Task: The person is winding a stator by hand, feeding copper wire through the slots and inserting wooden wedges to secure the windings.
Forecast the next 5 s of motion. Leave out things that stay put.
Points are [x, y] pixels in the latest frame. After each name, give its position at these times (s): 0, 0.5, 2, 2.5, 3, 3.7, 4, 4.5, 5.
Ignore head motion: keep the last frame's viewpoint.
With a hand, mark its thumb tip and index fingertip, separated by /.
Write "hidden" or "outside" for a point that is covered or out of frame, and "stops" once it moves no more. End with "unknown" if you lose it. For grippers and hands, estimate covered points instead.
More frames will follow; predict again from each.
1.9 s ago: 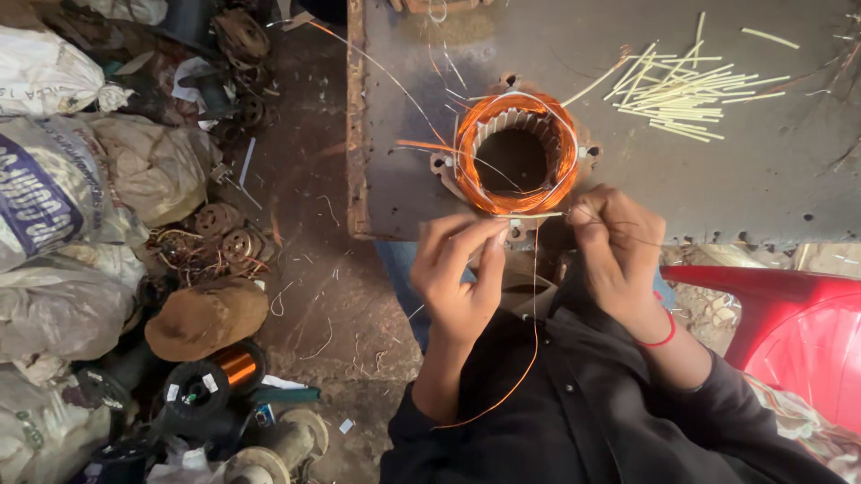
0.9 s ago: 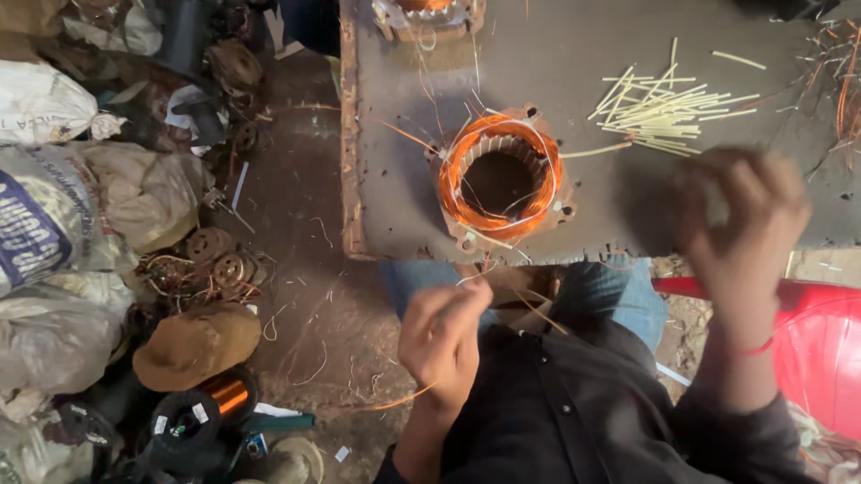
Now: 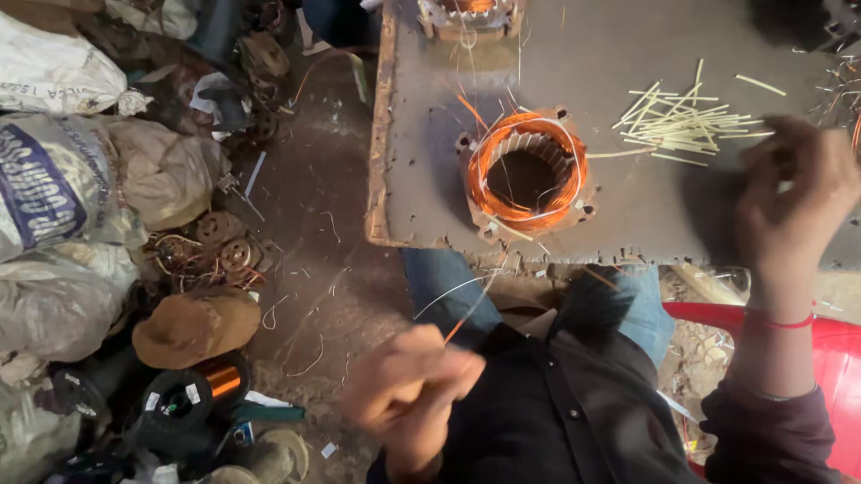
cream insulating sleeve: hidden [634, 307] [603, 309] [562, 344] [571, 408] [508, 274] [505, 265] [507, 260] [518, 267]
left hand: [469, 373]/[451, 358] [560, 306]/[556, 292] [562, 321]/[558, 302] [537, 319]/[540, 311] [561, 367]/[561, 364] [547, 303]/[536, 294] [534, 294]/[534, 285] [525, 292]/[527, 280] [519, 307]/[525, 292]
right hand: [776, 167]/[772, 147] [629, 315]/[632, 307] [595, 316]/[604, 310] [608, 379]/[610, 356] [607, 442]/[613, 432] [746, 467]/[697, 474] [550, 347]/[553, 330] [586, 273]/[582, 269] [532, 367]/[538, 353]

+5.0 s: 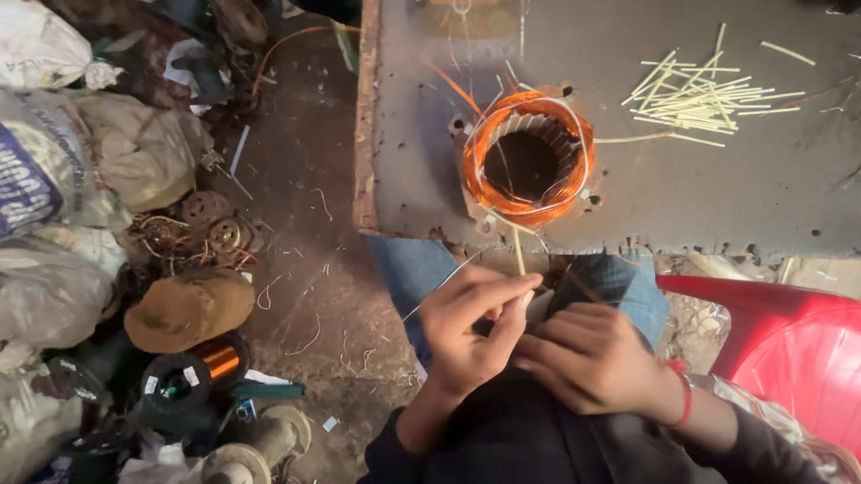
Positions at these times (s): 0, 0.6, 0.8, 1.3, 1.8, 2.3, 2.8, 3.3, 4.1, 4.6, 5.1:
cream insulating sleeve: hidden hidden hidden [754, 284] [733, 313] [714, 308] [671, 293] [636, 301] [632, 311] [618, 309] [620, 353]
left hand: [519, 290]/[525, 275] [507, 218]/[500, 205] [506, 257]/[498, 250] [676, 368]/[709, 367] [597, 310]/[600, 297] [565, 321]/[556, 317] [400, 373]/[379, 381] [572, 311]/[560, 306] [580, 322]/[561, 315] [556, 321]/[559, 304] [547, 339]/[537, 327]
right hand: [531, 351]/[538, 337] [717, 173]/[714, 170] [737, 182]/[741, 178] [726, 291]/[729, 292] [718, 325]/[713, 320] [708, 317]/[685, 313] [665, 300]/[657, 295] [638, 315]/[630, 302] [632, 323]/[624, 312] [605, 320]/[598, 307] [601, 352]/[608, 330]

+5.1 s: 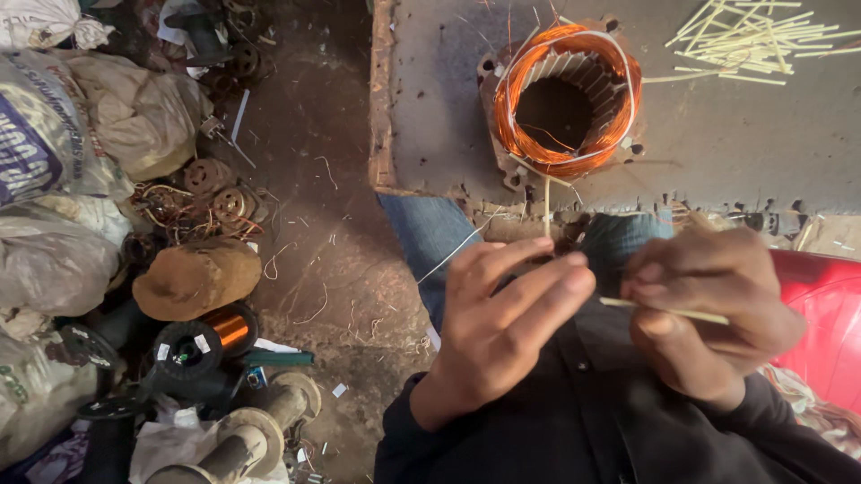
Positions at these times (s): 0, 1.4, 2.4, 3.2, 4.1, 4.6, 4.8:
copper-wound stator: [565, 101] [565, 101] [581, 98] [585, 82] [577, 91] stops
left hand: [580, 298]/[576, 283] [548, 167]/[542, 153] [649, 188]/[641, 170] [643, 186]/[668, 168] [643, 175]/[645, 165] [644, 177]/[649, 170] [632, 187]/[643, 178]
right hand: [643, 310]/[651, 286] [611, 329]/[625, 320] [665, 225]/[666, 226] [690, 258]/[706, 259] [656, 193]/[663, 180] [654, 210]/[659, 198] [657, 198]/[657, 189]

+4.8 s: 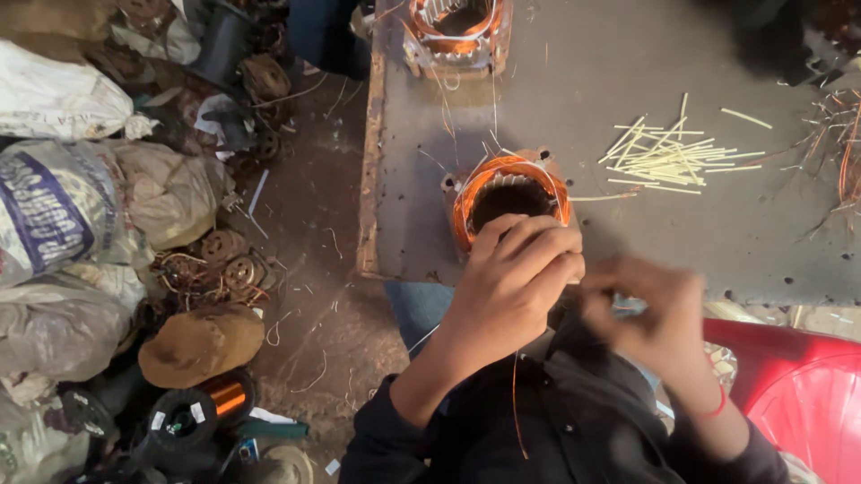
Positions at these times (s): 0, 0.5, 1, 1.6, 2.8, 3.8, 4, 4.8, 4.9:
left hand: [566, 279]/[572, 272] [563, 277]/[570, 268] [570, 277]/[571, 265] [568, 280]/[573, 265] [565, 282]/[589, 275] [581, 277]/[579, 271] [576, 275]/[573, 269] [587, 284]/[580, 282] [587, 279]/[580, 279]
right hand: [594, 288]/[592, 280] [589, 296]/[586, 284] [601, 316]/[601, 304] [592, 306]/[605, 286] [602, 302]/[596, 294] [601, 290]/[610, 280] [588, 308]/[590, 297] [608, 282]/[610, 276] [590, 336]/[581, 327]

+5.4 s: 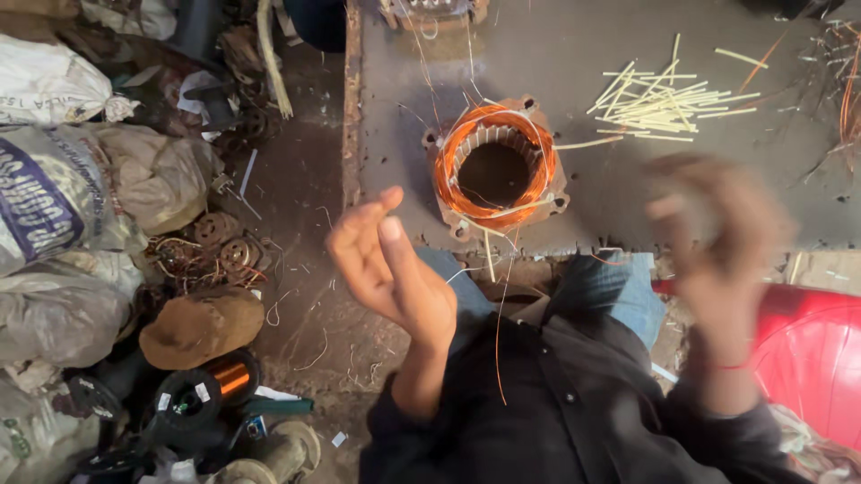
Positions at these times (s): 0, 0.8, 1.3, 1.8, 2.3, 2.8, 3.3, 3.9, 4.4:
cream insulating sleeve: hidden hidden hidden [650, 306] [618, 310] [622, 325] [607, 344] [549, 340] hidden
left hand: [396, 222]/[381, 203] [455, 304]/[456, 294] [510, 365]/[526, 365] [568, 314]/[570, 304] [558, 315]/[555, 305] [553, 341]/[566, 329] [556, 341]/[553, 342] [547, 323]/[548, 325] [522, 249]/[501, 253]
right hand: [666, 197]/[676, 184] [695, 170]/[698, 159] [721, 133]/[732, 133] [645, 320]/[648, 311] [613, 319]/[618, 311] [616, 333]/[611, 325] [602, 352]/[601, 340] [588, 404]/[610, 400] [560, 406]/[581, 401]

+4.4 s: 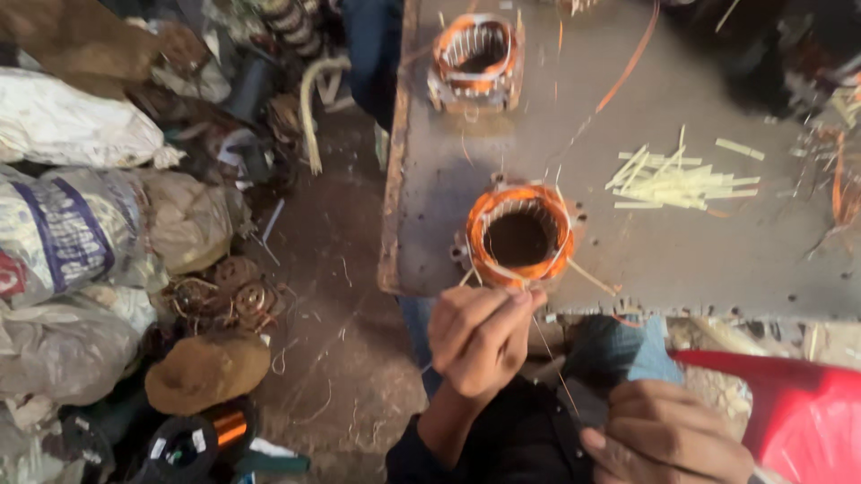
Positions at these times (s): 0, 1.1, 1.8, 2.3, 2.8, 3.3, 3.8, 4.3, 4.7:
cream insulating sleeve: hidden [524, 289] [523, 289] [494, 163] stops
left hand: [542, 290]/[525, 292] [540, 326]/[551, 311] [535, 330]/[517, 329] [533, 347]/[514, 304] [462, 241]/[457, 202] [561, 282]/[562, 270] [480, 328]/[472, 320] [533, 359]/[531, 348] [474, 360]/[468, 363]
right hand: [579, 443]/[600, 436] [576, 357]/[584, 355] [599, 360]/[597, 359] [606, 258]/[616, 226] [571, 349]/[564, 343] [686, 209]/[683, 203] [707, 208]/[710, 199] [584, 344]/[581, 336] [805, 320]/[804, 310]

